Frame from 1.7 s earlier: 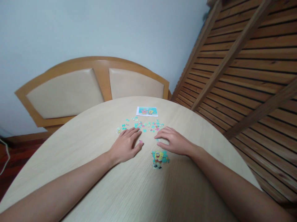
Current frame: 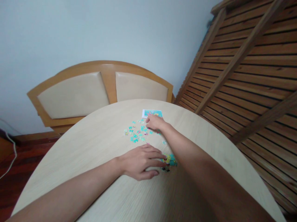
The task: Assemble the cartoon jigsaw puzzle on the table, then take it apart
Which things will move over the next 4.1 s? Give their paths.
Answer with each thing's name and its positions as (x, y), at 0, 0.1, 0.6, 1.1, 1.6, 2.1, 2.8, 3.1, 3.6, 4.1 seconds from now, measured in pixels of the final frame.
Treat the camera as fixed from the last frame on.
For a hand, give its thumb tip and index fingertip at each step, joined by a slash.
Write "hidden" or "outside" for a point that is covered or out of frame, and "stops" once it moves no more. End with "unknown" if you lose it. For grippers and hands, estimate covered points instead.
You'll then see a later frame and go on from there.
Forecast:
assembled SpongeBob puzzle section: (169, 161) (169, 161) (169, 161) (169, 161) (168, 158) (166, 155) stops
pink and turquoise puzzle piece: (146, 125) (146, 125) (146, 125) (154, 143) (157, 151) (157, 154) (157, 155) (157, 156) (157, 156) hidden
left hand: (159, 175)/(168, 169) (158, 176)/(168, 171) (154, 155)/(160, 153) (152, 144)/(152, 142) (155, 151)/(156, 152) (156, 154)/(157, 155) (156, 156)/(157, 156) (156, 158)/(156, 157) (157, 160)/(156, 158) (155, 155)/(157, 153)
right hand: (148, 127)/(146, 125) (148, 127)/(146, 125) (148, 126)/(145, 123) (152, 142)/(153, 143) (164, 166)/(160, 152) (160, 162)/(158, 155) (160, 163)/(157, 154) (160, 162)/(158, 155) (160, 162)/(157, 154) (169, 137)/(166, 135)

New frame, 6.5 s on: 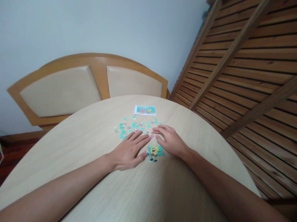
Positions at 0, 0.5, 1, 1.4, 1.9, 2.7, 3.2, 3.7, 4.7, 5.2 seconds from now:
mostly pink puzzle piece: (152, 136) (151, 134) (148, 140) (145, 141) (141, 143) (141, 144) (144, 144) (140, 144) (144, 148) (144, 148)
left hand: (148, 154)/(153, 138) (146, 146)/(147, 135) (143, 144)/(147, 141) (142, 144)/(146, 144) (142, 145)/(145, 142) (143, 144)/(145, 141) (146, 146)/(147, 143) (144, 145)/(148, 144) (144, 148)/(145, 149) (144, 145)/(145, 148)
right hand: (156, 136)/(151, 130) (158, 138)/(150, 133) (155, 145)/(147, 141) (151, 153)/(145, 141) (151, 153)/(144, 140) (148, 150)/(144, 141) (149, 143)/(151, 137) (149, 152)/(149, 146) (150, 161)/(151, 150) (150, 160)/(150, 150)

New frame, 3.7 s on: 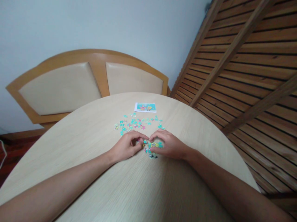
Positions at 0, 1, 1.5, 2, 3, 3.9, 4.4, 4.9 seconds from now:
assembled SpongeBob puzzle section: (155, 149) (155, 148) (155, 148) (155, 149) (157, 151) (159, 152) stops
mostly pink puzzle piece: (141, 141) (145, 145) (144, 145) (145, 147) hidden hidden hidden hidden
pale blue patterned puzzle piece: hidden hidden hidden hidden (159, 136) (152, 139) (151, 143) (151, 144)
left hand: (144, 142)/(149, 141) (145, 145)/(146, 146) (145, 142)/(146, 145) (145, 145)/(147, 143) (147, 157)/(152, 153) (147, 165)/(154, 160) stops
right hand: (150, 149)/(150, 142) (151, 157)/(152, 147) (150, 157)/(150, 147) (150, 157)/(147, 148) (159, 137)/(159, 135) (155, 138)/(153, 138) (153, 141)/(151, 141) (153, 141)/(151, 142)

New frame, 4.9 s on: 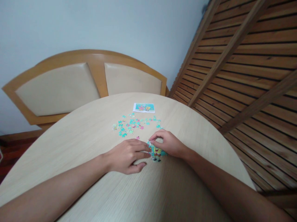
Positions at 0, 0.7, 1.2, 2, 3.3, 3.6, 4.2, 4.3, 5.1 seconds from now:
white and turquoise puzzle piece: (159, 121) (159, 121) (163, 120) (158, 138) (152, 140) (152, 141) (152, 141) stops
right hand: (151, 142)/(149, 142) (157, 134)/(153, 130) (165, 127)/(162, 119) (160, 140)/(157, 138) (154, 140)/(150, 139) (154, 140)/(150, 140) (155, 142)/(150, 140) (154, 142)/(150, 140) (162, 130)/(162, 126)

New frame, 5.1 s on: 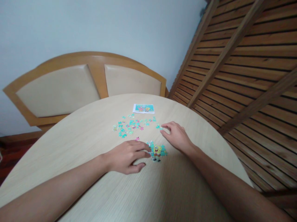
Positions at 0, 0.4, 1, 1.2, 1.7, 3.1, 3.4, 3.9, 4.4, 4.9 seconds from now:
turquoise puzzle piece: (161, 129) (161, 132) (154, 135) (152, 137) (153, 139) stops
left hand: (145, 166)/(152, 159) (144, 166)/(152, 160) (144, 166)/(154, 160) (144, 165)/(154, 161) (144, 165)/(155, 161) (145, 165)/(154, 160) (144, 165)/(154, 160) (144, 165)/(155, 160) (142, 150)/(148, 148) (127, 134)/(128, 131)
right hand: (162, 130)/(162, 127) (162, 132)/(159, 131) (154, 135)/(150, 134) (153, 135)/(149, 133) (153, 135)/(146, 135) (155, 139)/(149, 137) stops

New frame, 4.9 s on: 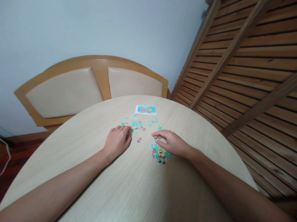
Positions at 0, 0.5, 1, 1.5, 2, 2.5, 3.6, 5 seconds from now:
assembled SpongeBob puzzle section: (161, 154) (161, 152) (159, 147) stops
turquoise patterned puzzle piece: (129, 134) (131, 133) (138, 135) (146, 140) (147, 143) (150, 141) (150, 142) hidden
left hand: (130, 135)/(131, 132) (131, 135)/(134, 134) (138, 136)/(139, 133) (146, 143)/(146, 138) (149, 144)/(146, 136) (148, 148)/(150, 141) (149, 158)/(151, 150) (137, 136)/(139, 134)
right hand: (157, 141)/(151, 137) (154, 153)/(150, 138) (154, 155)/(149, 140) (150, 152)/(148, 142) (147, 149)/(149, 147) (151, 142)/(151, 144) (155, 156)/(150, 146) (155, 155)/(150, 146)

